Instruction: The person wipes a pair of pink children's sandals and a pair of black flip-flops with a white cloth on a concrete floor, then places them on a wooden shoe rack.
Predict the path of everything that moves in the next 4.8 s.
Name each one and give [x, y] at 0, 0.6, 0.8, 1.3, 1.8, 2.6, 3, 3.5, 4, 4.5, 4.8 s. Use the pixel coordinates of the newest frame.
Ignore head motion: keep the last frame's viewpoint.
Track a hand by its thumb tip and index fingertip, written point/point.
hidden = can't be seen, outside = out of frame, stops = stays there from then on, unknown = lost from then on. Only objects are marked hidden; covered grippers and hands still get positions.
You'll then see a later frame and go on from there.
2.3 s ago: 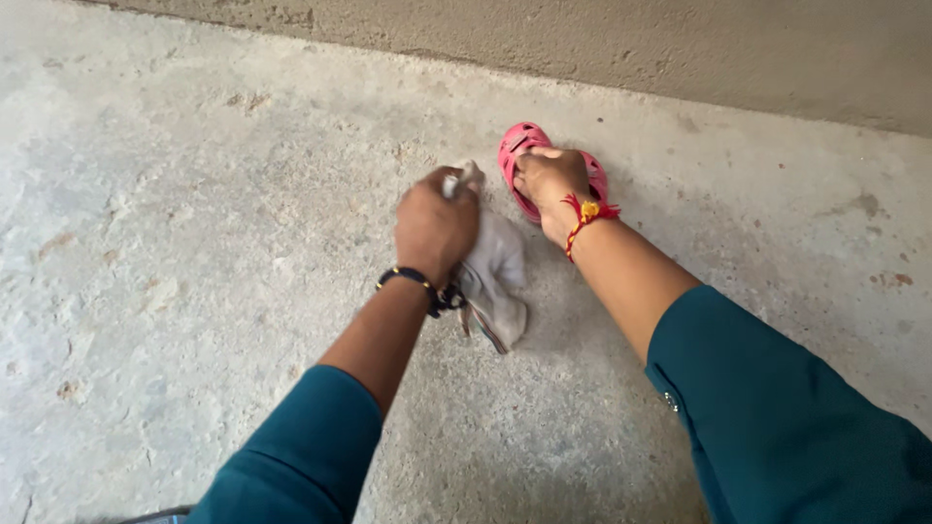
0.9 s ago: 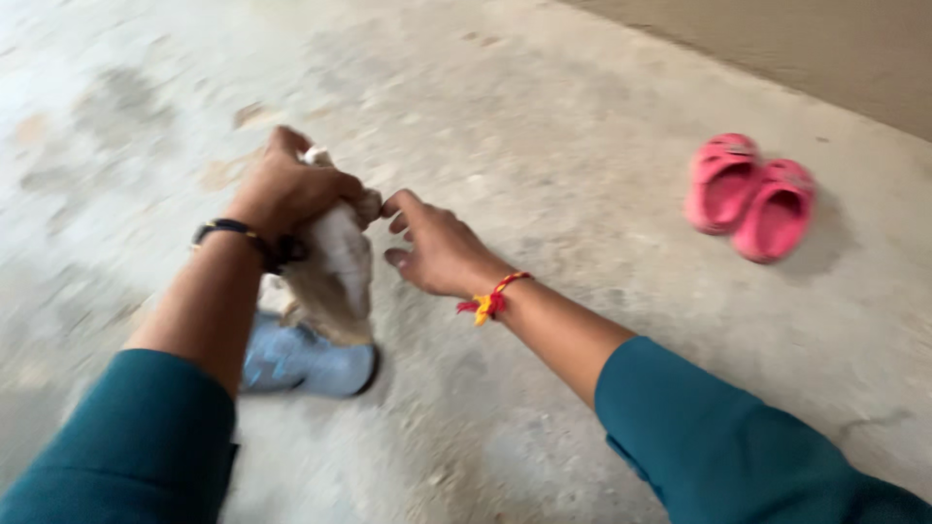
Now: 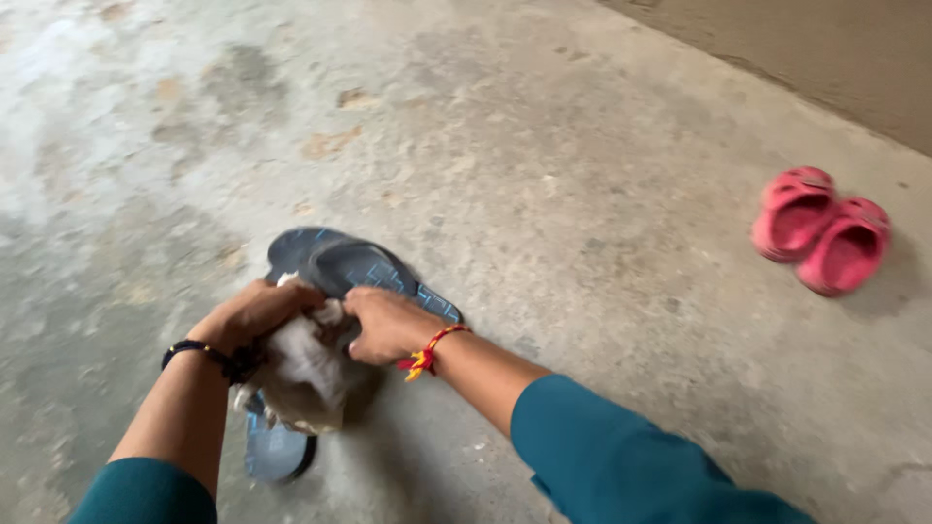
white cloth: [303, 367] [618, 225] [693, 211] [730, 212] [709, 150] [756, 175] [747, 196] [755, 179] [691, 246] [758, 200] [731, 228]
black flip-flop with blue pattern: [277, 437] [553, 257] [623, 252] [658, 267] [659, 261] [686, 245] [696, 226] [693, 206] [691, 195] [706, 171] [701, 180]
black flip-flop with blue pattern: [361, 274] [668, 154] [753, 145] [841, 206] [889, 219] stops
left hand: [316, 300]/[305, 318] [590, 154]/[569, 178] [659, 151]/[626, 175] [704, 167]/[663, 186] [643, 91]/[625, 85] [678, 229]/[687, 190] [676, 265]/[687, 234] [686, 205]/[691, 171] [670, 258]/[641, 252] [695, 218]/[693, 174] [670, 241]/[661, 209]
right hand: [356, 347]/[351, 316] [642, 206]/[637, 178] [723, 179]/[717, 182] [747, 209]/[740, 205] [696, 243]/[708, 193] [672, 294]/[700, 192] [671, 290]/[705, 181] [644, 278]/[703, 163] [665, 256]/[709, 152] [671, 257]/[699, 174] [673, 259]/[702, 164]

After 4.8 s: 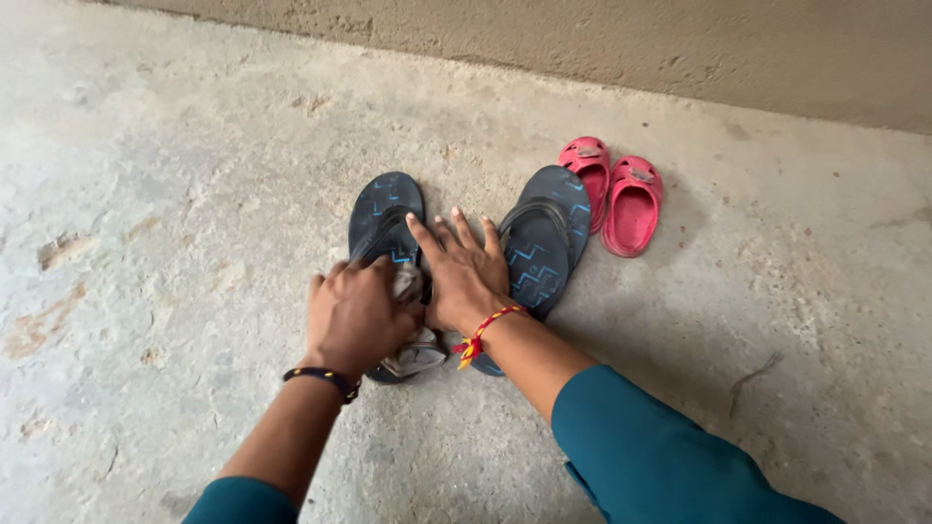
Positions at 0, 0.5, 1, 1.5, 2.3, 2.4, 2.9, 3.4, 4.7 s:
white cloth: [414, 320] [429, 281] [349, 308] stops
pink child's sandal: [588, 172] [588, 172] [588, 172] [569, 153] outside outside hidden hidden outside
pink child's sandal: [632, 205] [632, 205] [632, 205] [621, 162] outside outside hidden hidden hidden
black flip-flop with blue pattern: [389, 255] [394, 229] [360, 248] stops
left hand: [412, 312]/[391, 279] [426, 260]/[380, 228] [543, 186]/[536, 170] [582, 219]/[566, 158] [880, 83]/[856, 61] outside unknown
right hand: [434, 317]/[410, 213] [463, 277]/[450, 217] [546, 214]/[559, 188] [583, 184]/[628, 162] [885, 68]/[888, 69] outside unknown

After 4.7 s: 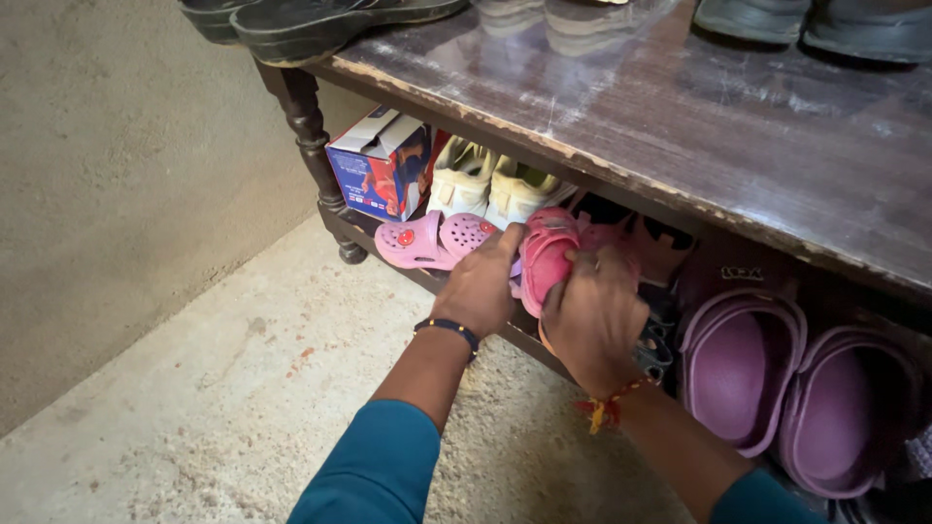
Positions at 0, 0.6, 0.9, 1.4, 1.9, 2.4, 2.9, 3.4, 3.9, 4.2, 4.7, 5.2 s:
pink child's sandal: [548, 256] [530, 263] [536, 256] [513, 261] [528, 255] [495, 279] [551, 268] [551, 268] hidden hidden hidden hidden
pink child's sandal: [606, 245] [579, 250] [587, 273] [602, 311] [609, 293] [598, 294] [610, 316] [610, 316] hidden hidden hidden hidden
left hand: [499, 285]/[524, 235] [463, 283]/[477, 252] [476, 282]/[487, 257] [500, 287]/[503, 250] [503, 294]/[513, 254] [479, 300]/[480, 267] [321, 309]/[333, 256] outside outside outside outside outside
right hand: [563, 280]/[576, 260] [556, 285]/[556, 262] [549, 282]/[560, 270] [512, 265]/[512, 239] [517, 277]/[500, 230] [492, 269]/[475, 233] [368, 315]/[329, 237] outside outside outside outside outside

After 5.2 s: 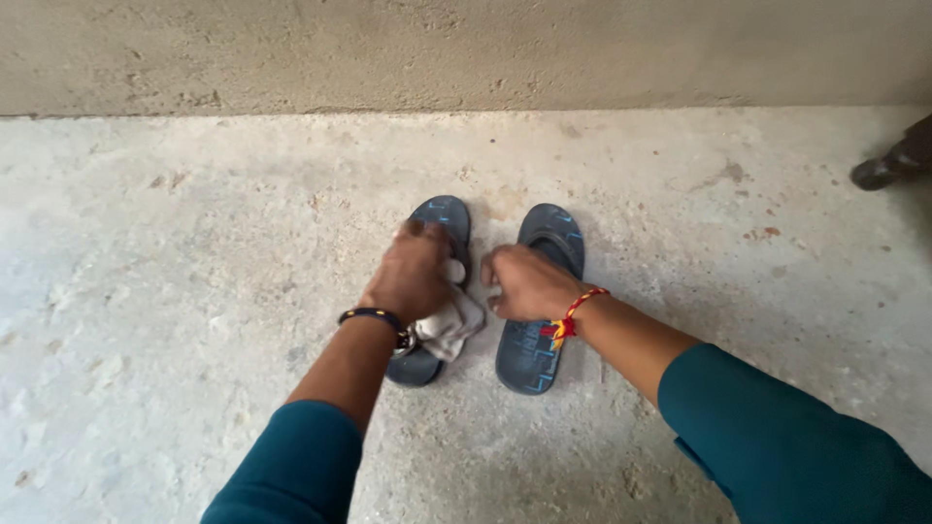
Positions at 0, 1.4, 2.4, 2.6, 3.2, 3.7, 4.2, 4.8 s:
white cloth: [446, 320] [454, 278] [425, 302] [449, 247] [445, 264] [442, 288] [426, 251] [435, 221]
black flip-flop with blue pattern: [437, 262] [428, 244] [481, 253] [466, 281] [446, 221] [469, 200] [481, 201] [458, 263]
black flip-flop with blue pattern: [542, 298] [564, 280] stops
left hand: [442, 269]/[448, 237] [438, 292]/[447, 232] [421, 302]/[412, 271] [439, 282]/[428, 231] [437, 301]/[441, 257] [430, 307]/[441, 279] [429, 289]/[443, 249] [406, 214]/[410, 208]
right hand: [495, 307]/[492, 285] [471, 316]/[439, 213] [460, 321]/[444, 229] [462, 327]/[443, 238] [462, 314]/[442, 213] [458, 292]/[440, 209] [452, 280]/[441, 202] [450, 311]/[454, 227]

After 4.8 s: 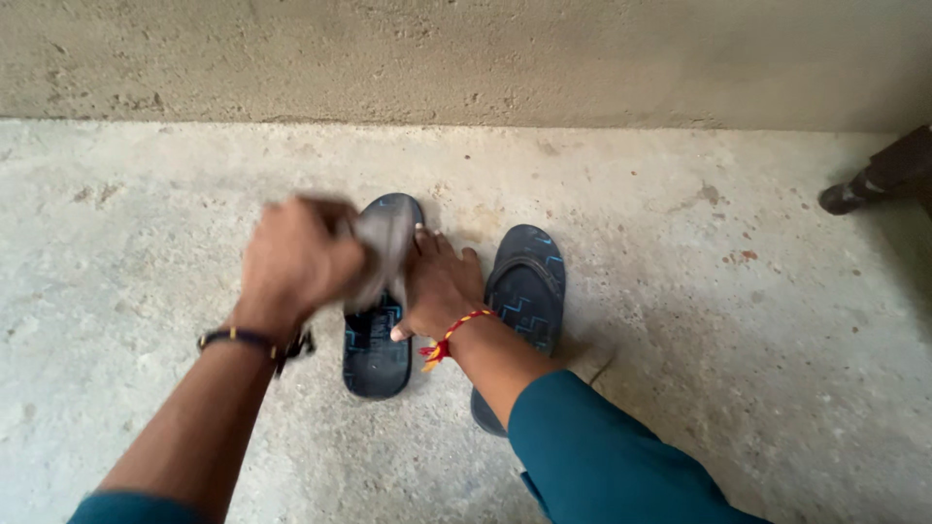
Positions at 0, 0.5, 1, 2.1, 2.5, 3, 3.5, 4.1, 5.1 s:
white cloth: [379, 247] [399, 217] [400, 216] [402, 241] [405, 201] [417, 230] [408, 198] [354, 227] [379, 236]
left hand: [351, 238]/[358, 230] [396, 250]/[401, 231] [392, 252]/[406, 227] [397, 242]/[394, 220] [399, 221]/[405, 208] [394, 251]/[398, 227] [400, 228]/[416, 207] [306, 169]/[325, 195] [346, 211]/[343, 211]
right hand: [404, 341]/[411, 250] [400, 337]/[416, 265] [410, 296]/[417, 268] [408, 325]/[417, 279] [411, 332]/[422, 272] [417, 295]/[415, 282] [408, 330]/[419, 281] [425, 292]/[427, 235] [420, 295]/[413, 288]

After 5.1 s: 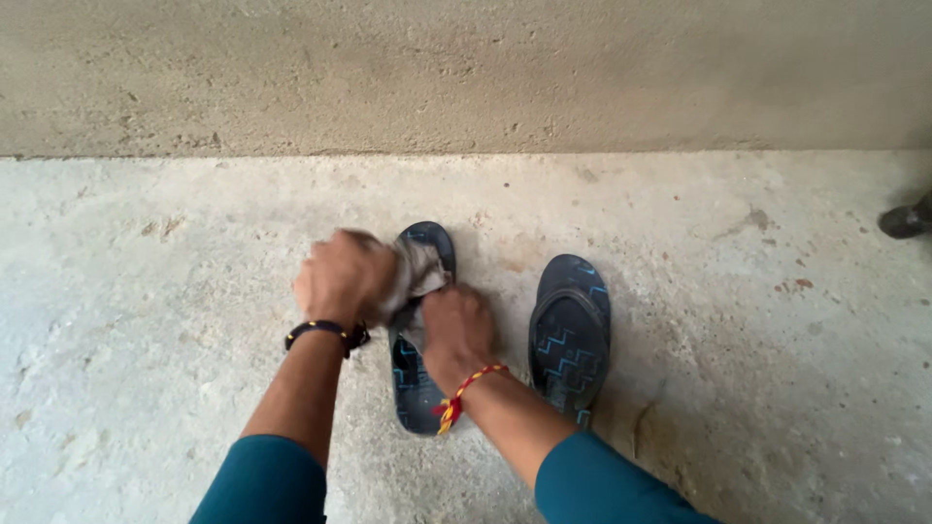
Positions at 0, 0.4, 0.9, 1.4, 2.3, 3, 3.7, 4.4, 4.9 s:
white cloth: [408, 274] [441, 267] [447, 280] [412, 246] [387, 271] [394, 282] [381, 331] [391, 323] [395, 368]
black flip-flop with blue pattern: [417, 338] [404, 361] [399, 353] [400, 346] [400, 343] [402, 270] [400, 274] [401, 273] [397, 288]
left hand: [377, 250]/[374, 249] [429, 277]/[450, 251] [421, 279]/[451, 275] [398, 252]/[406, 233] [377, 230]/[371, 225] [399, 327]/[394, 272] [387, 321]/[388, 286] [386, 315]/[390, 284] [391, 375]/[390, 342]
right hand: [448, 330]/[441, 322] [416, 335]/[410, 339] [413, 330]/[406, 335] [421, 336]/[419, 311] [419, 311]/[430, 300] [405, 323]/[423, 236] [413, 342]/[424, 257] [413, 351]/[422, 255] [421, 338]/[424, 258]

